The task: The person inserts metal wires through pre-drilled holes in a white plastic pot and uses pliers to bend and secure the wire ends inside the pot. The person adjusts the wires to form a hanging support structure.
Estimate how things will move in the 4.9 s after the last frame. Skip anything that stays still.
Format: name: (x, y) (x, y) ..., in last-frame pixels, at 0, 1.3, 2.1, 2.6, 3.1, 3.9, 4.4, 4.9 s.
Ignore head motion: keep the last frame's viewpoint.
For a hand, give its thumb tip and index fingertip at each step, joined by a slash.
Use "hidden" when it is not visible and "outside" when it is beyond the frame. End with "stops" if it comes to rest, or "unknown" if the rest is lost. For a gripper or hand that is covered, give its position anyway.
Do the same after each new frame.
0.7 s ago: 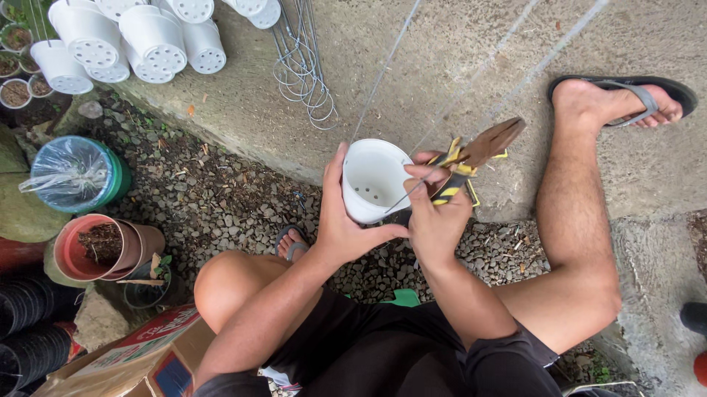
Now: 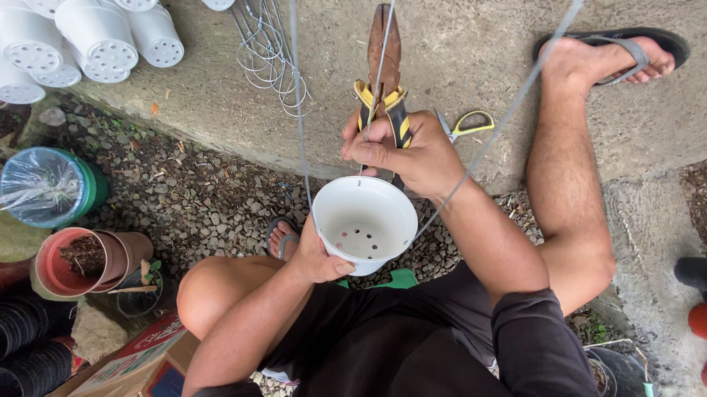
white plastic pot: (365, 224) (380, 243) (383, 246) (382, 246) (381, 246) (371, 228) (366, 230) (362, 202)
rusty pliers with yellow-black handles: (382, 88) (418, 182) (419, 186) (418, 186) (418, 187) (443, 144) (405, 106) (392, 97)
three-strand wire hanger: (382, 61) (492, 128) (509, 162) (505, 146) (499, 140) (391, 98) (390, 92) (360, 66)
left hand: (348, 264)/(362, 180) (372, 293)/(367, 216) (377, 293)/(364, 224) (375, 292)/(365, 224) (374, 292)/(365, 225) (363, 274)/(363, 191) (354, 271)/(362, 200) (364, 233)/(353, 176)
right hand: (361, 151)/(361, 148) (474, 183)/(439, 163) (464, 174)/(456, 166) (461, 183)/(457, 170) (465, 185)/(458, 169) (436, 172)/(427, 155) (375, 158)/(371, 158) (377, 130)/(372, 139)

